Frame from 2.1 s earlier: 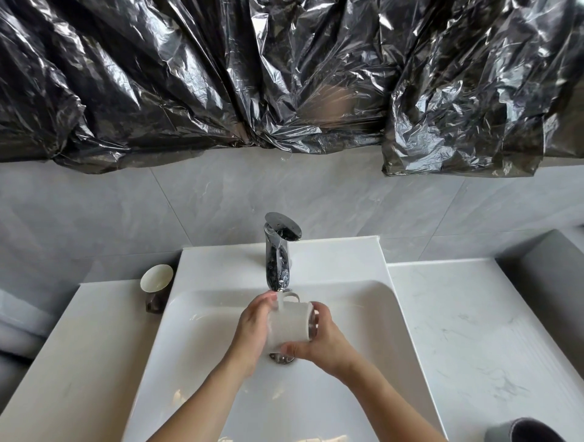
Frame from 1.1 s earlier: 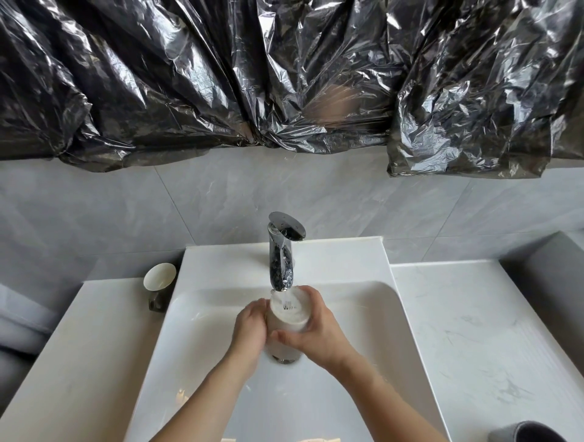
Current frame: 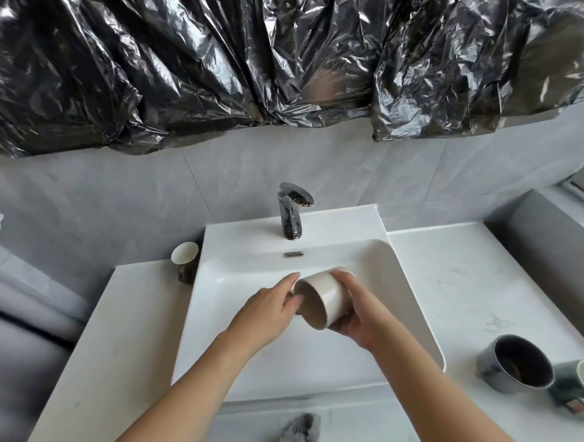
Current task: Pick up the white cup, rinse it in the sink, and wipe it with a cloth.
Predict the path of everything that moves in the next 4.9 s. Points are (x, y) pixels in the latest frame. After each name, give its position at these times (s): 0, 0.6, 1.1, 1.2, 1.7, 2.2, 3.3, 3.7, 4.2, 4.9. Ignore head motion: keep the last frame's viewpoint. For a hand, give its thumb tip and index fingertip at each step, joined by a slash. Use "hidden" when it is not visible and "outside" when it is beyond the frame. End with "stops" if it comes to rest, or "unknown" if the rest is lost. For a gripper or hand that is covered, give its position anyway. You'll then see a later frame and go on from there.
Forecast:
white cup: (322, 299) (313, 325) (327, 339) (323, 334) (322, 340) (327, 328) (326, 267) (320, 264) (318, 271) (317, 268)
gray cloth: (300, 429) (300, 429) (300, 429) (300, 429) outside (297, 310) (326, 243) (324, 240) (327, 249) (325, 245)
left hand: (300, 293)/(303, 275) (292, 303)/(291, 309) (277, 361)/(290, 366) (282, 400)/(293, 402) outside (278, 343)/(264, 348) (304, 289)/(310, 271) (282, 274)/(312, 268) (305, 292)/(311, 288) (306, 283)/(307, 283)
right hand: (329, 273)/(325, 283) (308, 342)/(329, 322) (329, 358)/(346, 327) (324, 352)/(341, 321) (322, 357)/(334, 329) (330, 350)/(335, 320) (330, 260)/(324, 260) (322, 260)/(324, 258) (322, 265)/(317, 264) (314, 263)/(311, 264)

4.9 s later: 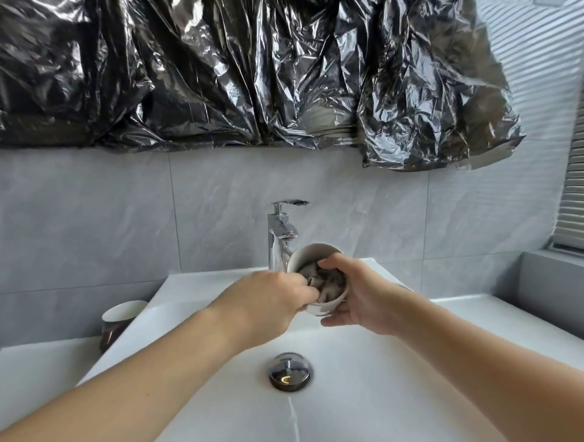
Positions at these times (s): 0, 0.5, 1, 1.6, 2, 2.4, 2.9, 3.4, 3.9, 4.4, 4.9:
white cup: (319, 278) (325, 294) (326, 292) (319, 297) (322, 285) (326, 298) (321, 282) (325, 297) (320, 288) (311, 312) (307, 324)
gray cloth: (323, 281) (328, 293) (326, 294) (315, 300) (319, 287) (325, 298) (323, 284) (321, 299) (322, 286) (289, 282) (282, 285)
left hand: (305, 297)/(307, 302) (319, 315)/(318, 318) (315, 314)/(313, 318) (305, 325)/(303, 320) (320, 305)/(306, 317) (309, 311)/(312, 312) (325, 313)/(336, 306) (302, 313)/(325, 317) (321, 304)/(334, 308) (302, 293)/(303, 291) (281, 289)/(292, 289)
right hand: (316, 265)/(310, 279) (322, 270)/(317, 288) (324, 272)/(318, 285) (318, 279)/(320, 290) (321, 268)/(322, 280) (327, 274)/(326, 294) (323, 262)/(319, 277) (325, 276)/(329, 300) (319, 264)/(317, 291) (330, 351)/(309, 285) (317, 362)/(300, 282)

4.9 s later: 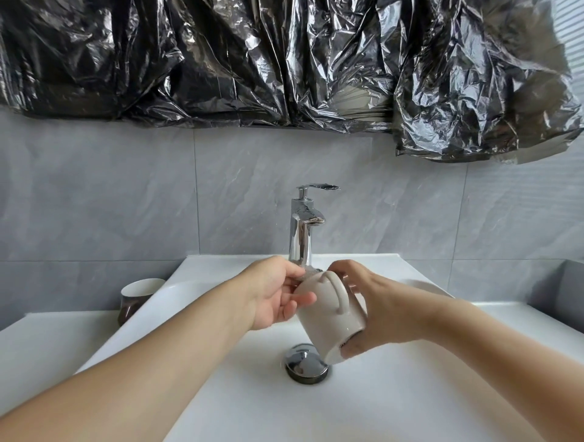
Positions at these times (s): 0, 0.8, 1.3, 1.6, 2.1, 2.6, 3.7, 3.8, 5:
white cup: (330, 315) (337, 307) (351, 307) (337, 306) (333, 282) (356, 275) (347, 277) (344, 280) (336, 292)
gray cloth: (307, 272) (309, 306) (317, 318) (308, 318) (305, 299) (334, 273) (305, 309) (302, 309) (299, 309)
left hand: (304, 276)/(315, 277) (323, 275)/(313, 263) (335, 264)/(326, 272) (310, 276)/(297, 278) (298, 265)/(288, 269) (319, 273)/(332, 263) (310, 266)/(307, 254) (310, 265)/(307, 253) (312, 256)/(321, 248)
right hand: (340, 356)/(324, 270) (336, 338)/(331, 274) (332, 332)/(335, 276) (317, 330)/(313, 263) (315, 310)/(336, 241) (337, 295)/(360, 246) (333, 320)/(334, 233) (332, 318)/(332, 242) (326, 324)/(330, 248)

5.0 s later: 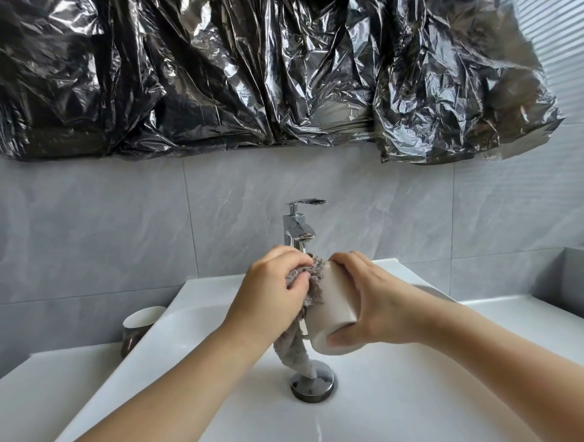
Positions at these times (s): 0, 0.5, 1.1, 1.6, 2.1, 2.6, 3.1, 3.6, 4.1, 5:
white cup: (332, 307) (339, 309) (334, 298) (333, 289) (341, 303) (339, 320) (335, 295) (337, 282) (343, 299) (341, 312)
gray cloth: (297, 328) (305, 341) (295, 333) (296, 327) (304, 343) (304, 344) (295, 331) (299, 315) (303, 341) (314, 354)
left hand: (305, 273)/(313, 265) (323, 293)/(317, 286) (306, 284)/(297, 275) (302, 270)/(300, 266) (314, 280)/(323, 282) (309, 286)/(311, 284) (304, 276)/(295, 264) (303, 262)/(311, 259) (319, 296)/(332, 298) (311, 275)/(317, 275)
right hand: (325, 341)/(322, 263) (329, 348)/(320, 267) (335, 335)/(322, 264) (336, 322)/(331, 251) (340, 331)/(331, 261) (335, 349)/(318, 271) (338, 340)/(332, 272) (339, 328)/(337, 259) (344, 345)/(341, 279) (337, 350)/(329, 279)

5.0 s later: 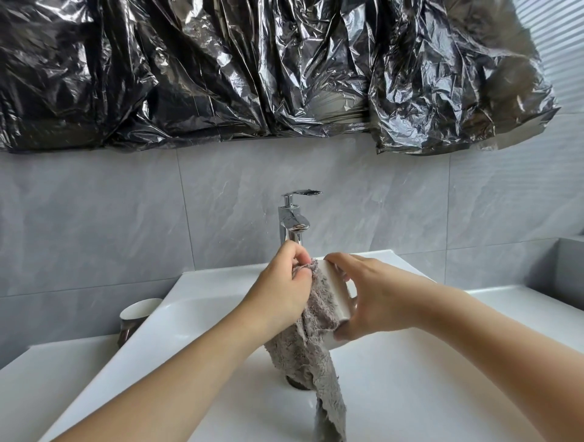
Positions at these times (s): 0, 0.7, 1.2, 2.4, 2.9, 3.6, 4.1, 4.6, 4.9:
white cup: (335, 301) (332, 271) (335, 291) (350, 265) (335, 258) (339, 257) (341, 258) (342, 255) (357, 207)
gray cloth: (308, 342) (291, 329) (290, 342) (325, 327) (318, 330) (324, 333) (315, 325) (306, 364) (290, 327)
left hand: (305, 265)/(311, 264) (303, 256)/(306, 255) (310, 265)/(317, 262) (326, 273)/(329, 250) (301, 257)/(300, 247) (318, 260)/(311, 248) (311, 245)/(317, 241) (310, 277)/(318, 282) (295, 208)/(298, 209)
right hand: (330, 338)/(323, 269) (336, 298)/(331, 238) (328, 323)/(323, 255) (336, 254)/(332, 270) (336, 304)/(337, 226) (343, 295)/(341, 227) (332, 297)/(334, 231) (351, 298)/(354, 235) (363, 268)/(372, 181)

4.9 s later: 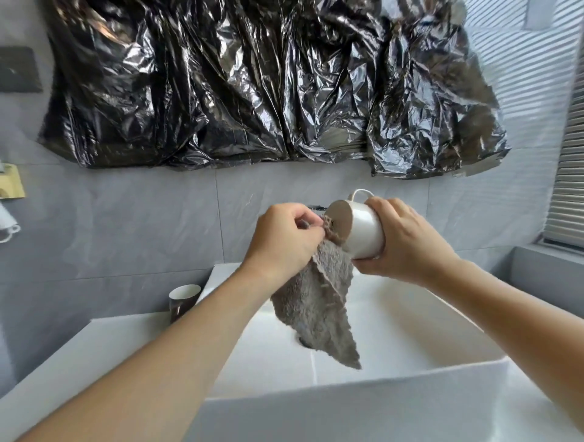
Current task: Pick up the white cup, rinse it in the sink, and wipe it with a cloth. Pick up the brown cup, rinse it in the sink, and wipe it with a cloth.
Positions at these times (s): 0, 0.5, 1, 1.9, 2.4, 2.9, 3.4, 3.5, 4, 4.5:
white cup: (356, 229) (441, 312) (567, 428) outside outside outside outside stops
gray cloth: (318, 296) outside outside outside outside outside outside outside hidden hidden
left hand: (319, 229)/(322, 230) outside outside outside outside outside (448, 347)/(439, 329) (385, 321)/(380, 310) (261, 234)/(263, 235) (142, 255)/(148, 261)
right hand: (358, 265)/(366, 209) (497, 408)/(485, 293) outside outside outside outside (553, 388)/(546, 318) (469, 352)/(468, 294) (301, 260)/(300, 248) (184, 267)/(178, 268)

